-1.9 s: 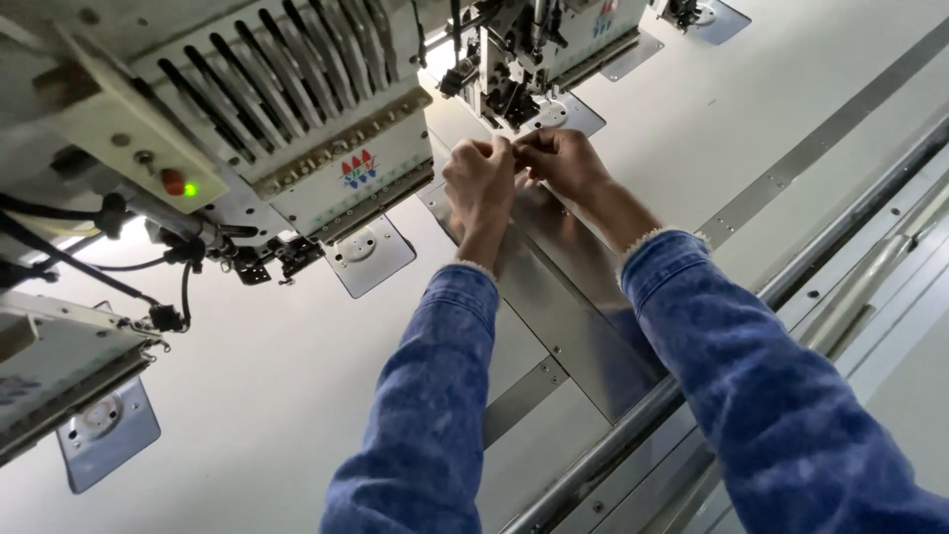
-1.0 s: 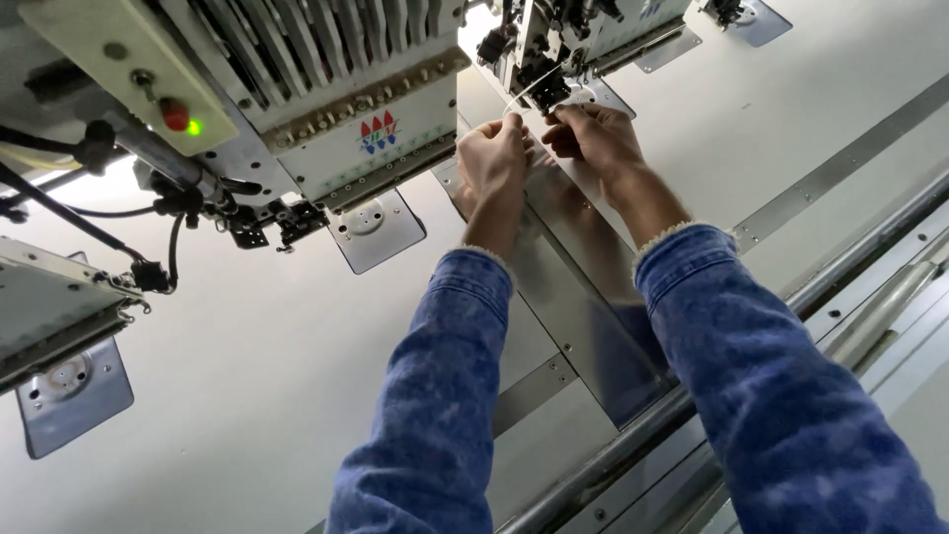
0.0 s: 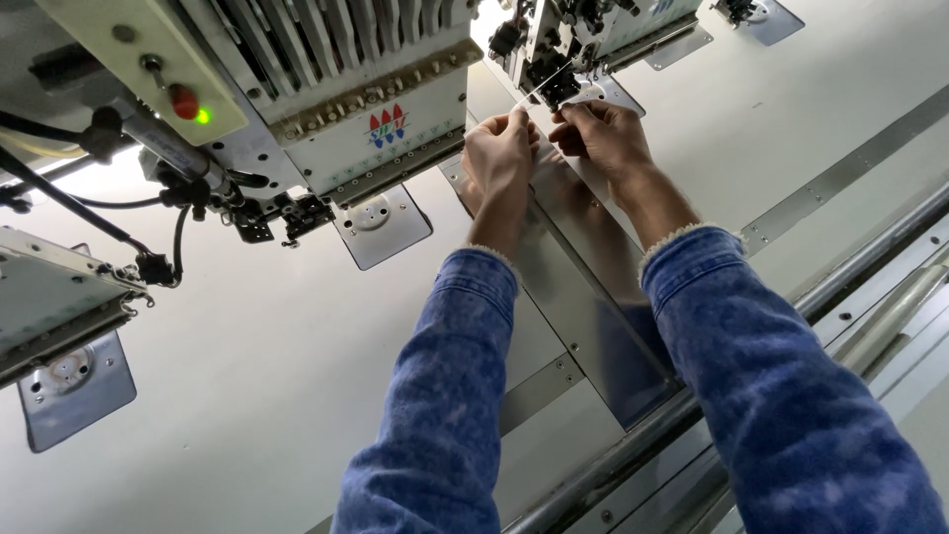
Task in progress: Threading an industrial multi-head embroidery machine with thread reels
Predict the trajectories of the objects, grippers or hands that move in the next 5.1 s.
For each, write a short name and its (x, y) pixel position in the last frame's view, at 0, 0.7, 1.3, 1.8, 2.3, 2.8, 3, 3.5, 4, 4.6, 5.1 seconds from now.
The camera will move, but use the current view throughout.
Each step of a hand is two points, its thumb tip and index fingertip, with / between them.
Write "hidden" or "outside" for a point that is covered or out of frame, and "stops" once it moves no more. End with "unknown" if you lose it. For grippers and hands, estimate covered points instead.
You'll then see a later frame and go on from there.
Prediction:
left hand: (522, 112)/(531, 123) (520, 111)/(531, 124) (532, 106)/(541, 119) (532, 107)/(537, 119) (533, 103)/(539, 117) (541, 107)/(542, 116) (544, 108)/(540, 116) (548, 108)/(543, 114) (547, 104)/(544, 109) (541, 106)/(539, 111) (533, 106)/(530, 115)
right hand: (560, 108)/(551, 114) (559, 108)/(551, 114) (548, 97)/(549, 114) (548, 99)/(552, 113) (551, 98)/(553, 116) (546, 99)/(553, 123) (550, 96)/(554, 118) (550, 97)/(554, 118) (545, 96)/(552, 117) (563, 120)/(550, 97) (559, 115)/(558, 86)

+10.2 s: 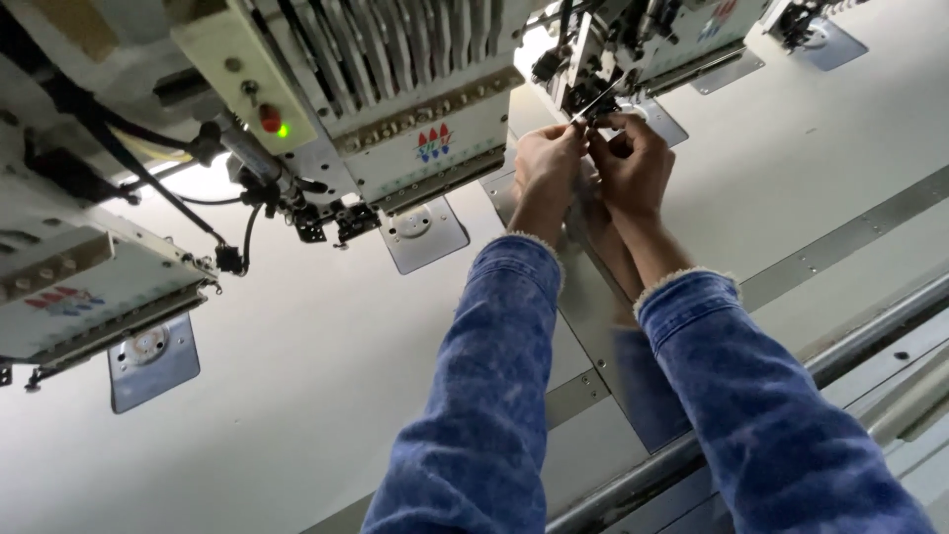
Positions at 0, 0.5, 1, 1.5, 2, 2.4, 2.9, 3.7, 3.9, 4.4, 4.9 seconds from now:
left hand: (585, 123)/(581, 129) (584, 127)/(581, 134) (581, 132)/(576, 137) (586, 127)/(579, 136) (583, 128)/(580, 134) (585, 136)/(582, 138) (600, 235)/(594, 226) outside outside outside outside
right hand: (592, 131)/(598, 115) (596, 137)/(600, 120) (593, 146)/(591, 121) (595, 137)/(592, 116) (610, 141)/(620, 101) (620, 150)/(633, 122) (581, 253)/(600, 206) outside unknown

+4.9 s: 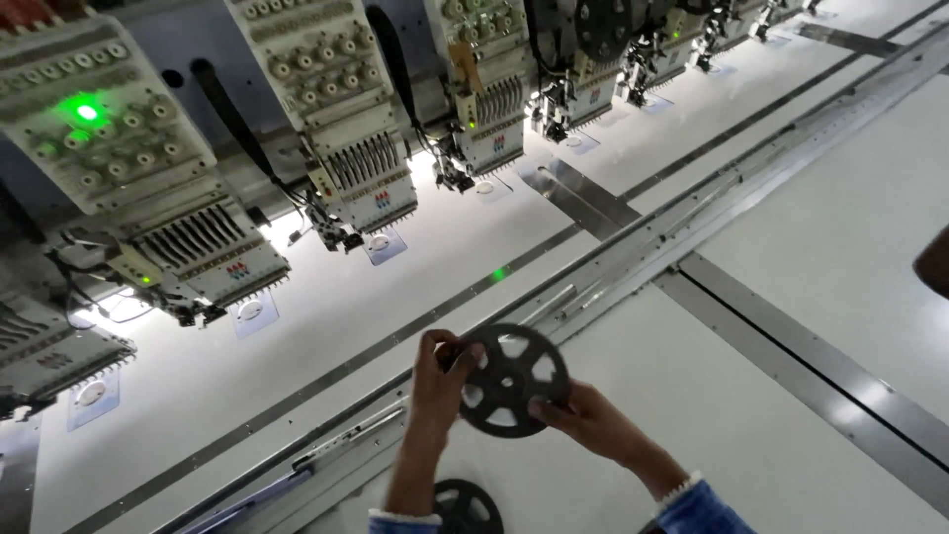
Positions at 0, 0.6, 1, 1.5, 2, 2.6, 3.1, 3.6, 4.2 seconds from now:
black spoked reel: (507, 381) (542, 347) (530, 332) (476, 217) (430, 75) (439, 66) (460, 56) (459, 61) (466, 54)
left hand: (479, 349)/(462, 344) (515, 344)/(489, 312) (500, 309)/(497, 300) (468, 211)/(465, 228) (437, 94)/(428, 79) (449, 68)/(436, 54) (454, 73)/(435, 48) (442, 61)/(435, 54) (456, 50)/(452, 53)
right hand: (530, 406)/(520, 396) (582, 338)/(571, 339) (569, 336)/(561, 329) (524, 258)/(516, 255) (465, 76)/(452, 67) (457, 64)/(447, 59) (478, 54)/(473, 49) (488, 130)/(480, 126) (496, 115)/(489, 123)

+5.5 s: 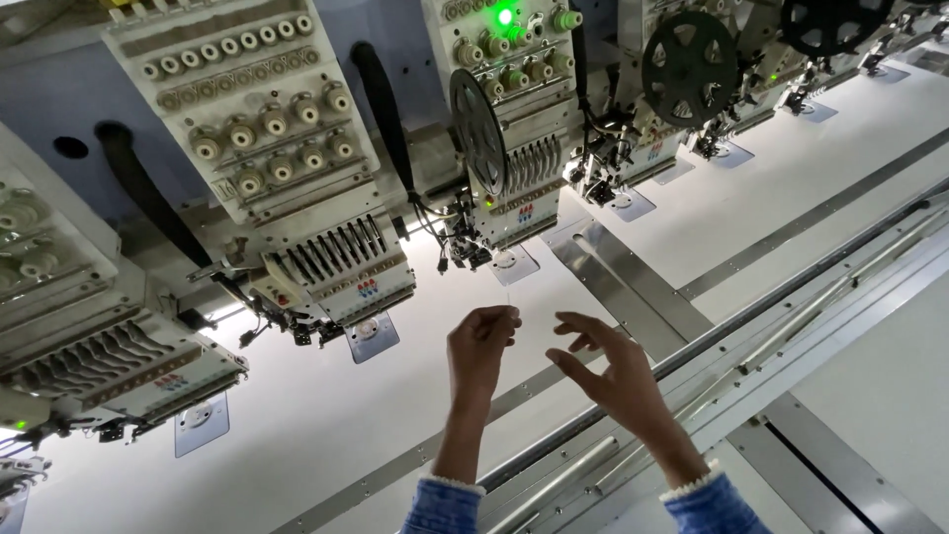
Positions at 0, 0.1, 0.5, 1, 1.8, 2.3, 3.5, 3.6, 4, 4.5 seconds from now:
thin shiny sequin strip: (509, 292) (511, 293) (512, 307) (479, 311) (470, 289) (478, 281) (459, 267) stops
left hand: (517, 315)/(515, 311) (521, 315)/(520, 314) (520, 326)/(523, 334) (478, 321)/(483, 330) (466, 287)/(468, 292) (470, 283)/(461, 286) (454, 275)/(458, 278) stops
right hand: (553, 353)/(559, 314) (555, 352)/(565, 312) (545, 361)/(536, 355) (501, 346)/(498, 347) (472, 295)/(473, 293) (472, 286)/(476, 286) (487, 274)/(482, 275) stops

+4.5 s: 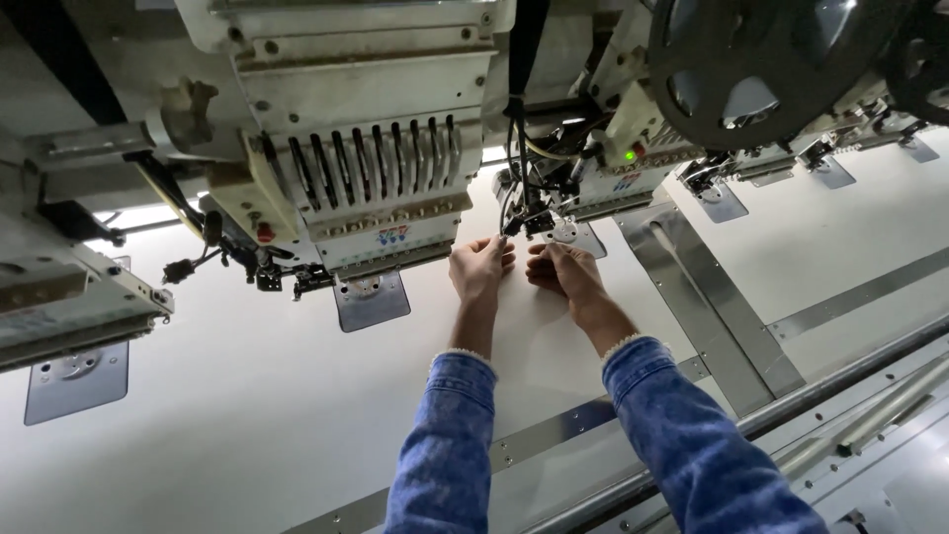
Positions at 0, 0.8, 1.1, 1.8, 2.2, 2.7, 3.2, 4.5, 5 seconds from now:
thin shiny sequin strip: (512, 233) (525, 224) (539, 218) (539, 217) (545, 215) (541, 212) (533, 214) (541, 209) (541, 209)
left hand: (503, 236)/(502, 242) (515, 237)/(512, 242) (521, 237)/(517, 243) (520, 233)/(507, 240) (523, 235)/(509, 242) (516, 241)/(507, 243) (519, 238)/(505, 241) (532, 239)/(520, 242) (531, 240)/(524, 240)
right hand: (540, 251)/(530, 249) (523, 238)/(527, 243) (524, 238)/(525, 245) (537, 251)/(544, 226) (545, 234)/(538, 245) (539, 243)/(538, 245) (535, 250)/(546, 228) (564, 259)/(573, 234) (554, 259)/(563, 221)

